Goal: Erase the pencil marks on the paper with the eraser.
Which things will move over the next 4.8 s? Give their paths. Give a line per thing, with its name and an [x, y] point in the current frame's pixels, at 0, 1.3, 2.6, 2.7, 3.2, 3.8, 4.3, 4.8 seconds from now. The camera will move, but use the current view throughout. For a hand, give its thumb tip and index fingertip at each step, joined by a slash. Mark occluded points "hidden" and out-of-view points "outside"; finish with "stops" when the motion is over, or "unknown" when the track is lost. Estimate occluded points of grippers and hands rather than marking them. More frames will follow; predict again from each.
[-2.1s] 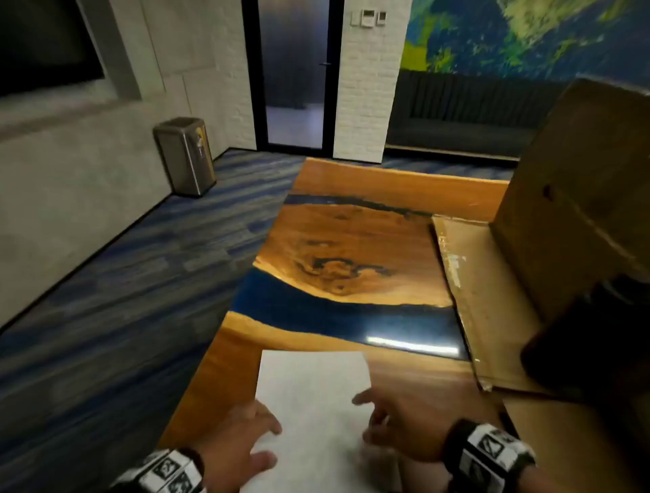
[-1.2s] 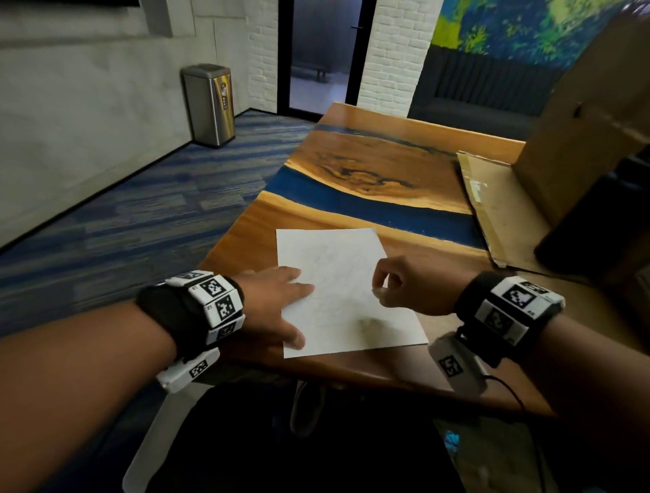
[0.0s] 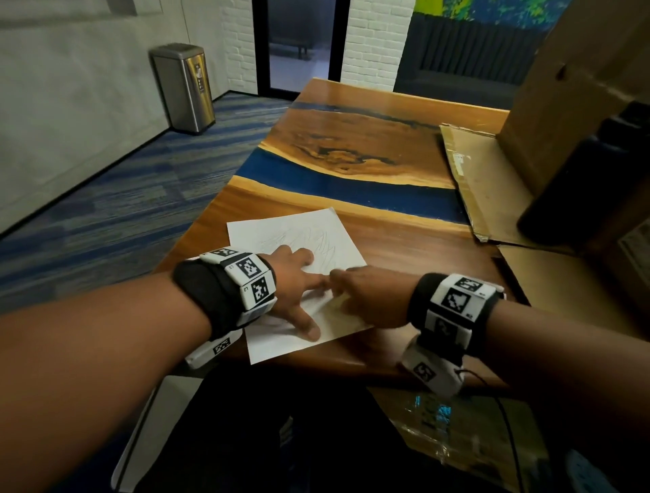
white paper sheet with pencil marks: [300, 283] [298, 283] [297, 284] [297, 284] [297, 283] [297, 288] [295, 293] [297, 309]
small cream stick eraser: hidden [350, 292] [348, 298] [339, 317] [356, 303] [363, 284] [343, 313] [349, 289]
left hand: [321, 338]/[335, 283] [320, 341]/[343, 277] [324, 336]/[345, 279] [325, 336]/[345, 280] [324, 334]/[346, 273] [328, 339]/[347, 276] [325, 344]/[331, 275] [313, 355]/[334, 286]
right hand: [345, 304]/[335, 291] [351, 296]/[338, 280] [352, 301]/[335, 286] [346, 318]/[327, 303] [362, 307]/[347, 297] [362, 289]/[355, 280] [341, 299]/[329, 302] [345, 285]/[348, 293]

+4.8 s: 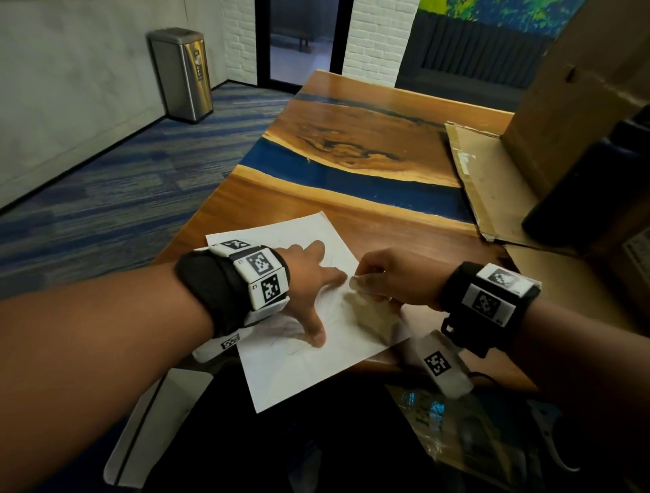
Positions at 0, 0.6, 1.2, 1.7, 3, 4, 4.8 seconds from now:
white paper sheet with pencil marks: [302, 303] [301, 302] [301, 302] [301, 302] [308, 289] [306, 300] [305, 299]
small cream stick eraser: [360, 284] [348, 306] [348, 305] [348, 291] [346, 314] [355, 288] [341, 299]
left hand: [322, 349]/[342, 280] [321, 345]/[343, 275] [321, 346]/[343, 277] [322, 345]/[344, 276] [325, 347]/[346, 267] [309, 358]/[337, 269] [307, 358]/[338, 274]
right hand: [355, 279]/[358, 287] [352, 304]/[348, 305] [349, 306]/[346, 307] [350, 291]/[349, 290] [342, 316]/[339, 312] [350, 290]/[350, 287] [341, 302]/[339, 297]

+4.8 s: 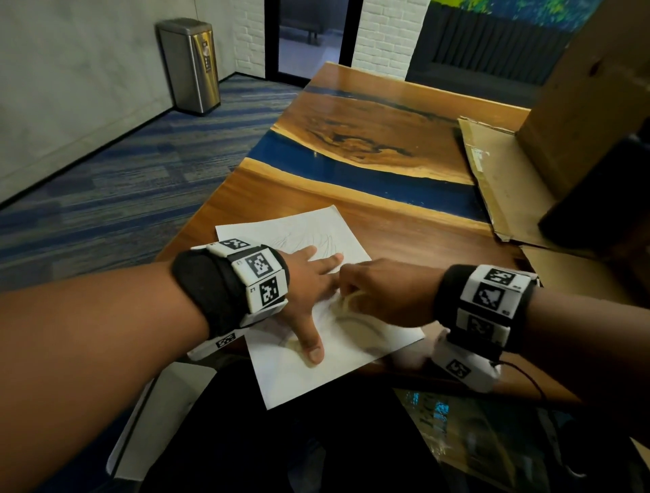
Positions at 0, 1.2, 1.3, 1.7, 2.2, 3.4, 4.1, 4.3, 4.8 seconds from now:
white paper sheet with pencil marks: [314, 298] [323, 282] [322, 281] [321, 281] [322, 281] [323, 282] [323, 282] [324, 282] [344, 279]
small cream stick eraser: [351, 299] [374, 272] [371, 274] [366, 294] [357, 304] [356, 295] [345, 323] [375, 295] [352, 301]
left hand: [315, 359]/[348, 272] [323, 348]/[344, 269] [322, 350]/[345, 269] [331, 351]/[349, 271] [329, 354]/[348, 271] [327, 356]/[349, 273] [327, 356]/[348, 272] [330, 357]/[345, 272] [311, 351]/[309, 271]
right hand: [351, 301]/[349, 297] [370, 273]/[369, 268] [368, 276]/[368, 266] [362, 300]/[358, 279] [357, 313]/[346, 288] [351, 302]/[343, 281] [349, 334]/[339, 302] [373, 300]/[368, 287] [344, 284]/[330, 291]

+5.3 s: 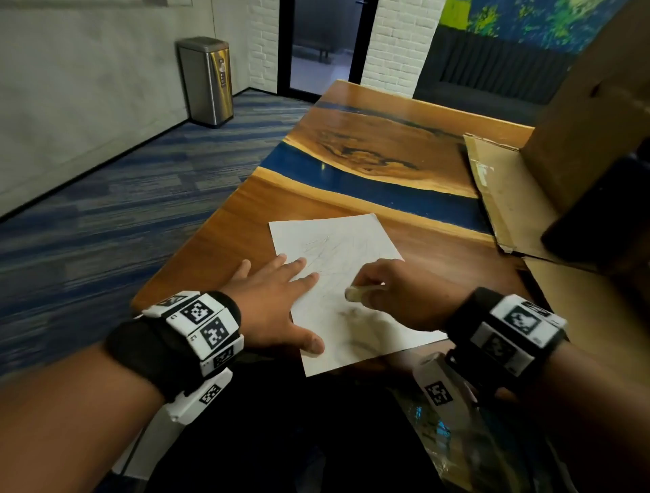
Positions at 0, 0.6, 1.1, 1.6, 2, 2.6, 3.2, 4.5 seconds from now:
small cream stick eraser: [362, 293] [332, 277] [321, 301] [329, 307] [334, 302] [332, 301] [339, 300] [355, 293]
left hand: [326, 348]/[319, 273] [324, 346]/[321, 272] [322, 347]/[321, 274] [321, 346]/[320, 271] [322, 344]/[320, 270] [321, 346]/[323, 273] [320, 346]/[327, 274] [320, 348]/[338, 281]
right hand: [357, 293]/[352, 293] [331, 277]/[326, 273] [320, 297]/[315, 291] [329, 306]/[322, 302] [334, 301]/[325, 297] [330, 299]/[322, 295] [341, 299]/[331, 296] [354, 295]/[344, 291]

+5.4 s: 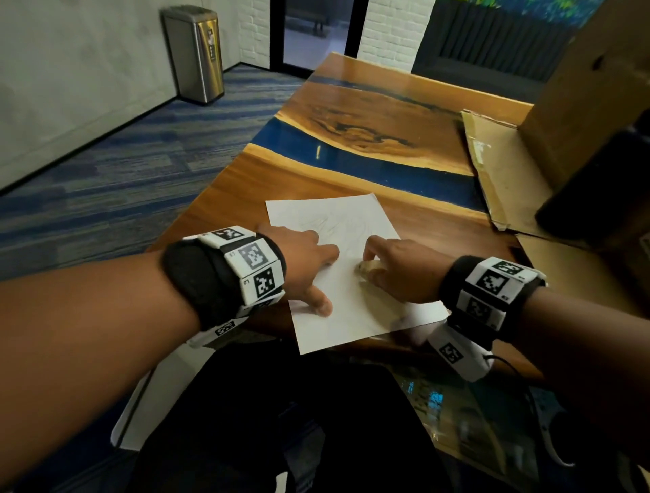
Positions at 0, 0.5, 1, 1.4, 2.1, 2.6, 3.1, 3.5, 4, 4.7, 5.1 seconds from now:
white paper sheet with pencil marks: [348, 269] [340, 276] [339, 277] [339, 276] [338, 277] [339, 278] [337, 280] [330, 289] stops
small cream stick eraser: [369, 266] [348, 289] [366, 262] [362, 286] [364, 294] [368, 281] [367, 279] [419, 231] [365, 271] [361, 290] [382, 266]
left hand: [334, 314]/[328, 263] [331, 322]/[346, 260] [330, 323]/[348, 253] [332, 323]/[360, 255] [332, 324]/[359, 253] [329, 327]/[358, 257] [324, 329]/[343, 257] [333, 315]/[337, 261] [336, 318]/[355, 251] stops
right hand: [364, 270]/[367, 262] [350, 294]/[342, 278] [367, 266]/[361, 257] [363, 291]/[350, 277] [366, 298]/[352, 285] [369, 281]/[361, 270] [356, 263]/[346, 273] [412, 230]/[412, 232] [366, 275]/[356, 262] [365, 291]/[353, 280] [384, 275]/[373, 262]

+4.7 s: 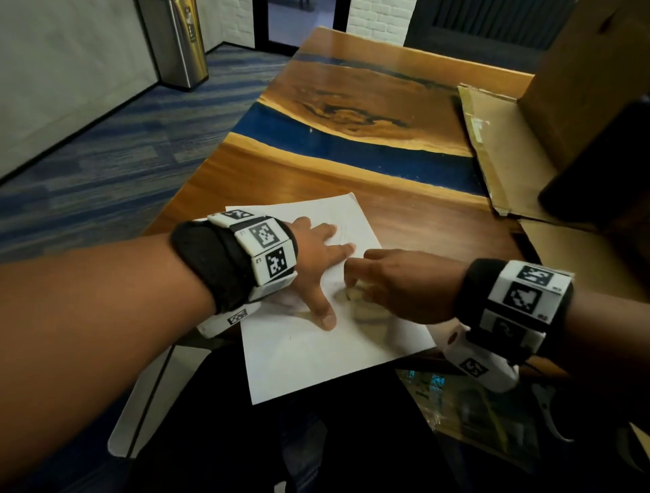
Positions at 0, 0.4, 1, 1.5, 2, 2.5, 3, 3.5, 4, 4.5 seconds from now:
small cream stick eraser: [355, 292] [377, 264] [375, 259] [350, 280] [338, 285] [357, 262] [364, 258] [361, 241] [347, 272] [354, 247]
left hand: [331, 327]/[351, 243] [329, 329]/[352, 245] [327, 328]/[344, 237] [330, 327]/[346, 239] [329, 327]/[346, 239] [329, 326]/[343, 239] [333, 325]/[339, 244] [325, 324]/[340, 238] [325, 324]/[341, 242] [327, 325]/[338, 237]
right hand: [360, 293]/[346, 280] [379, 274]/[367, 260] [374, 266]/[369, 256] [349, 284]/[344, 269] [336, 285]/[327, 272] [357, 268]/[351, 255] [366, 260]/[371, 255] [366, 240]/[359, 232] [355, 274]/[332, 261] [358, 246]/[349, 237]

